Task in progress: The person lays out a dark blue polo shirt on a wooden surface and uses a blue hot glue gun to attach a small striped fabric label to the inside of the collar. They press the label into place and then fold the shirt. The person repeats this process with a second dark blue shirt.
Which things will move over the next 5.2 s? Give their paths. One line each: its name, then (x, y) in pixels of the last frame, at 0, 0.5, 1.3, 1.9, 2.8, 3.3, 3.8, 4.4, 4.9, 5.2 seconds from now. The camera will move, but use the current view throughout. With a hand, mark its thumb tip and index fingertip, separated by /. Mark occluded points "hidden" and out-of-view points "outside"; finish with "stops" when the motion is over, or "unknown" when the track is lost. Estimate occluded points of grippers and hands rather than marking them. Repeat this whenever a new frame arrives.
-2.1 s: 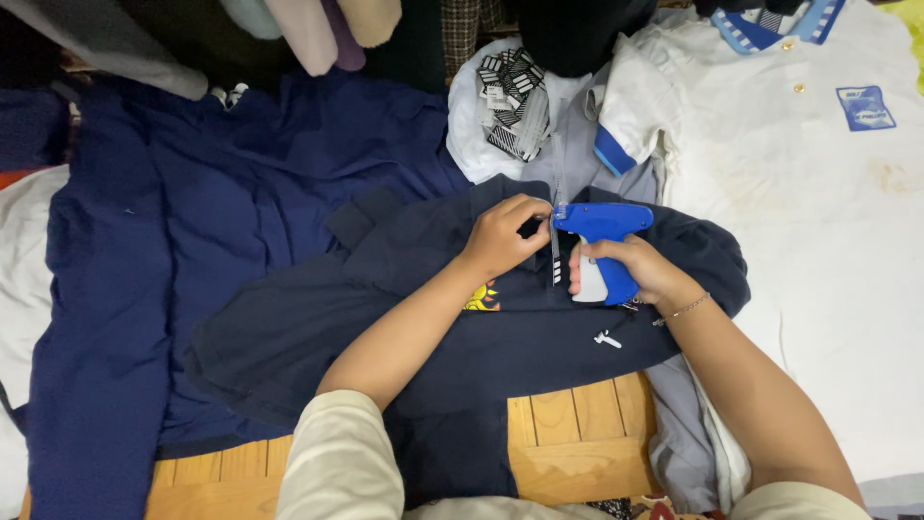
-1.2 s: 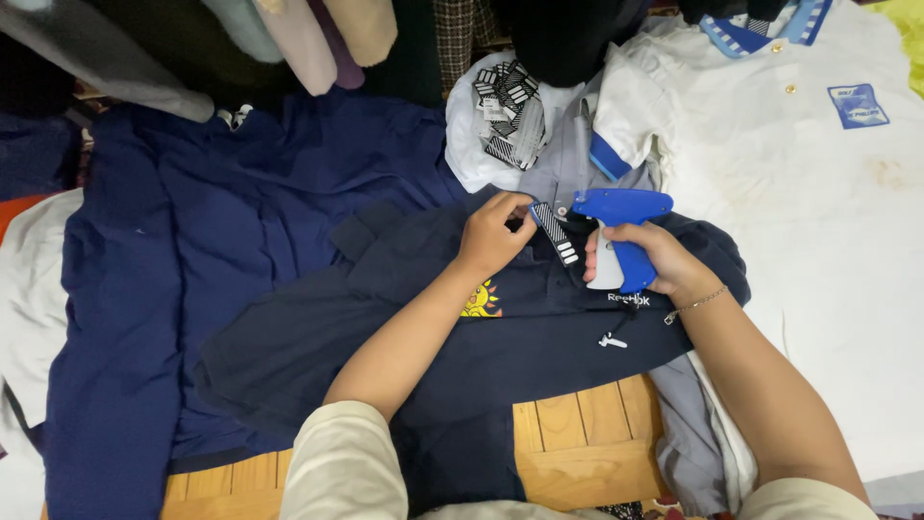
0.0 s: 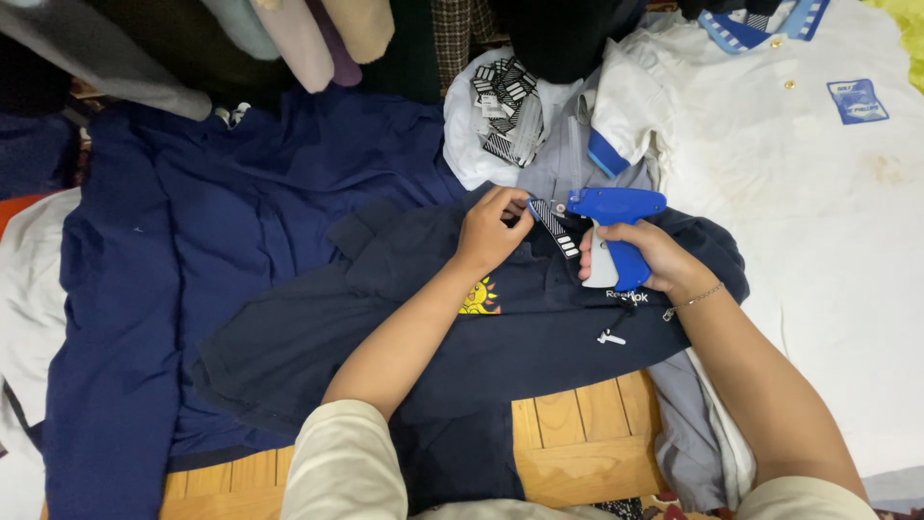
blue tagging gun: (614, 228) (613, 229) (612, 230) (614, 229) (609, 153) (534, 100) (498, 120) stops
black-and-white striped label: (556, 230) (554, 229) (552, 230) (555, 244) (556, 255) (556, 255) (556, 255) (556, 255) (556, 255) (554, 238)
left hand: (525, 211)/(526, 201) (524, 208)/(527, 199) (516, 205)/(526, 197) (526, 207)/(541, 194) (550, 221)/(547, 229) (491, 160)/(500, 148) (477, 169)/(480, 150) (498, 188)/(478, 179) (478, 188)/(485, 187) (463, 184)/(497, 173)
right hand: (595, 231)/(580, 248) (593, 232)/(578, 248) (592, 233)/(579, 249) (595, 232)/(580, 247) (596, 191)/(575, 149) (505, 143)/(542, 104) (516, 141)/(545, 119) (525, 155)/(541, 125) (582, 194)/(587, 181) (617, 207)/(625, 171)

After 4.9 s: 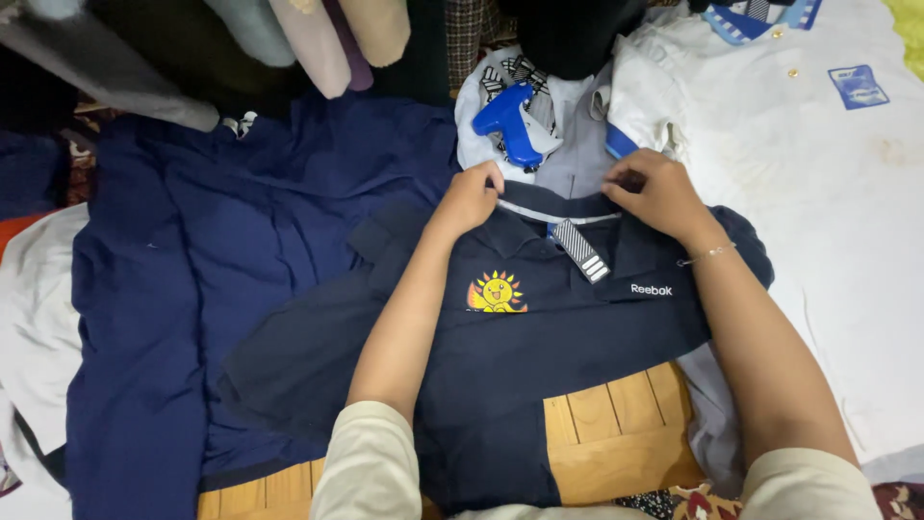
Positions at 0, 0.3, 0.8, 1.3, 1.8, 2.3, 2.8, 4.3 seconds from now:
black-and-white striped label: (580, 250) (580, 235) (585, 224) (594, 208) stops
left hand: (495, 189)/(502, 187) (483, 186)/(516, 173) (558, 204)/(550, 201) (552, 270)/(544, 246) (571, 267)/(570, 249) (560, 226)/(580, 228) (558, 242)/(546, 228) (574, 251)/(565, 196)
right hand: (603, 190)/(608, 177) (639, 201)/(643, 165) (613, 186)/(612, 176) (608, 254)/(598, 238) (639, 256)/(625, 250) (583, 263)/(574, 243) (575, 248)/(575, 235) (566, 242)/(574, 227)

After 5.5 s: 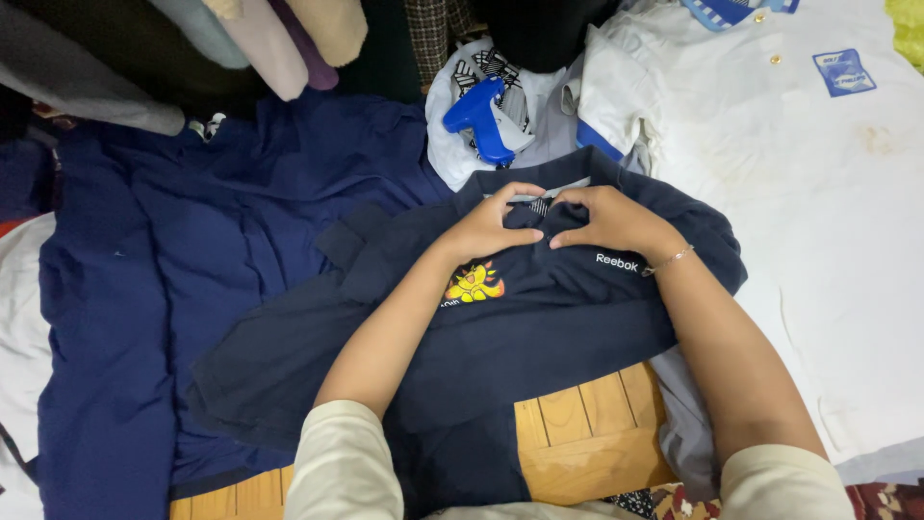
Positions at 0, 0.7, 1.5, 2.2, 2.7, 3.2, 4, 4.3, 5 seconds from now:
left hand: (540, 231)/(544, 182) (529, 217)/(536, 204) (542, 205)/(539, 199) (550, 217)/(541, 190) (544, 218)/(540, 193) (543, 219)/(539, 197) (529, 204)/(529, 194) (540, 205)/(536, 198) (545, 216)/(547, 200)
right hand: (556, 246)/(550, 215) (556, 216)/(551, 208) (546, 219)/(547, 206) (554, 214)/(554, 194) (562, 210)/(574, 184) (553, 228)/(555, 191) (553, 208)/(542, 210) (550, 211)/(550, 200) (552, 218)/(558, 195)

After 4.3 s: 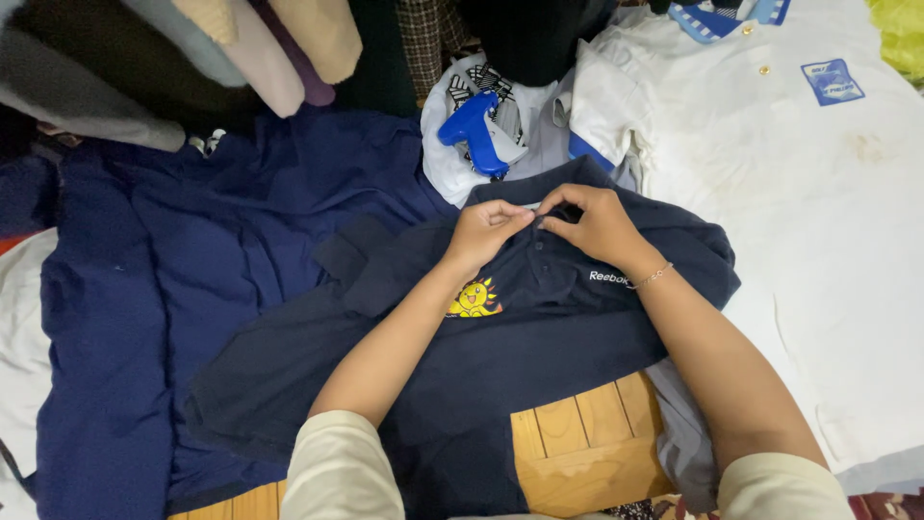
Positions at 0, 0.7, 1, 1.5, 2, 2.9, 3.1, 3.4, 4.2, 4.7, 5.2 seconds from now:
navy polo shirt with sun logo: (474, 351) (473, 351) (473, 352) (471, 354) (472, 350) (458, 371) (459, 379) (492, 365) (832, 345) (769, 311) (791, 269)
black-and-white striped label: (531, 217) (531, 217) (531, 217) (531, 217) (531, 217) hidden hidden hidden hidden (916, 95) outside
left hand: (532, 216)/(528, 209) (537, 227)/(538, 211) (532, 230)/(535, 200) (536, 244)/(531, 187) (477, 201)/(459, 184) (435, 287)/(426, 251) (449, 282)/(439, 247) (465, 271)/(470, 246) (864, 235)/(853, 216) (752, 179)/(737, 167) (733, 38)/(731, 33)
right hand: (542, 223)/(540, 211) (544, 229)/(549, 206) (546, 229)/(554, 208) (550, 233)/(544, 205) (629, 221)/(651, 185) (603, 323)/(603, 296) (598, 301)/(592, 281) (668, 274)/(657, 222) outside outside/(922, 140) outside

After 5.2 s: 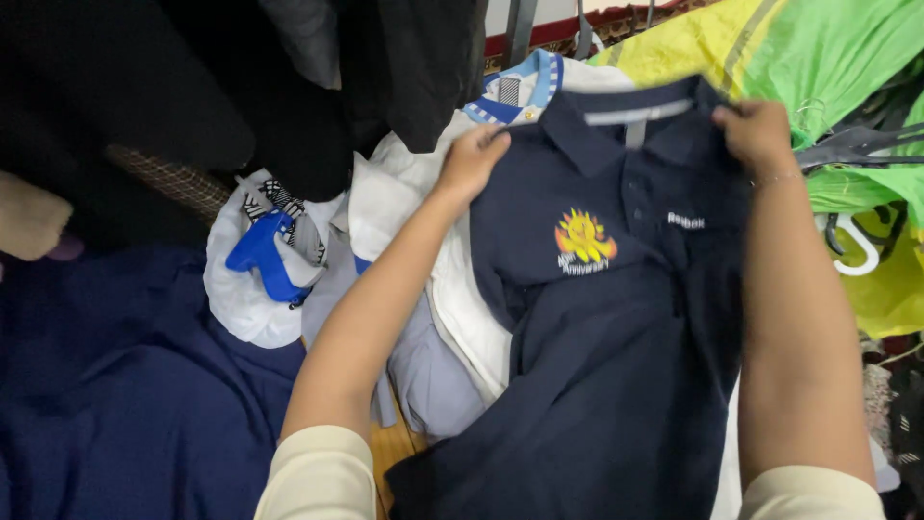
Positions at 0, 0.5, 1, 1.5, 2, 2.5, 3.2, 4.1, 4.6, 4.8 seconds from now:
navy polo shirt with sun logo: (614, 339) (595, 309) (580, 276) (574, 277) (591, 275) (591, 270) (579, 271) (573, 295) (585, 336) (585, 349)
black-and-white striped label: (635, 133) (575, 122) (517, 91) (517, 91) (517, 91) (517, 91) (517, 91) (517, 91) hidden hidden
left hand: (507, 138)/(509, 130) (464, 164)/(487, 157) (437, 164)/(434, 127) (417, 170)/(410, 147) (425, 164)/(419, 142) (419, 165)/(417, 145) (416, 161)/(408, 146) (372, 126)/(359, 110) (505, 338)/(487, 333) (538, 375)/(500, 382)
right hand: (713, 113)/(722, 126) (623, 95)/(634, 88) (554, 104)/(600, 73) (566, 88)/(593, 68) (673, 148)/(669, 155) (719, 105)/(715, 101) (551, 113)/(560, 90) (607, 204)/(608, 180) (648, 291)/(679, 255) (660, 318)/(687, 298)

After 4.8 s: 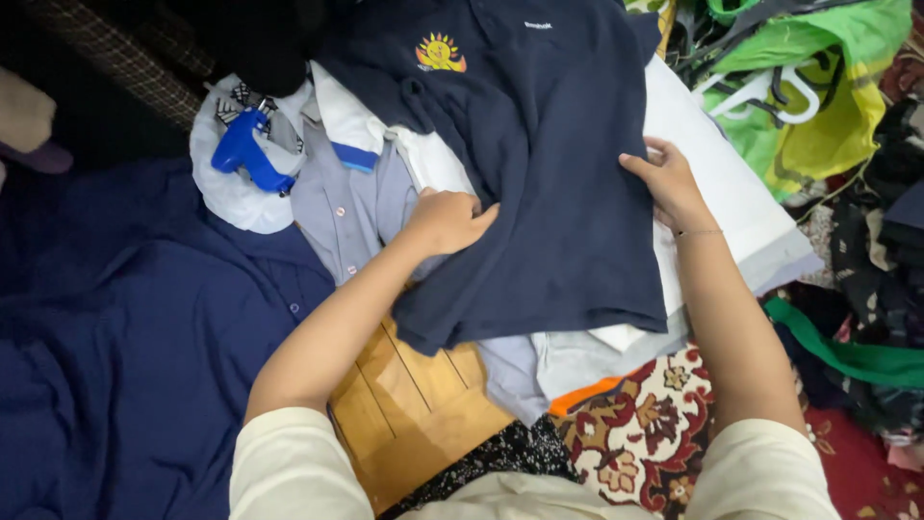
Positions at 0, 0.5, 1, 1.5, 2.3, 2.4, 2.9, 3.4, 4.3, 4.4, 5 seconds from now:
navy polo shirt with sun logo: (541, 166) (546, 174) (573, 180) (593, 182) (575, 179) (571, 185) (578, 180) (561, 174) (572, 180) (565, 175) (548, 165)
left hand: (505, 205)/(476, 229) (489, 219)/(504, 245) (520, 259)/(531, 265) (546, 319)/(542, 308) (509, 360)/(486, 384) (485, 269)/(487, 283) (414, 141)/(422, 100) (345, 83)/(340, 82) (415, 126)/(403, 102) (466, 137)/(447, 104) (603, 152)/(596, 116)
right hand: (615, 157)/(639, 141) (665, 188)/(637, 183) (776, 209)/(778, 157) (864, 169)/(872, 175) (790, 195)/(832, 184) (742, 177)/(779, 156) (452, 271)/(489, 274) (474, 284)/(490, 279) (497, 343)/(462, 324) (520, 252)/(496, 239) (672, 52)/(674, 40)

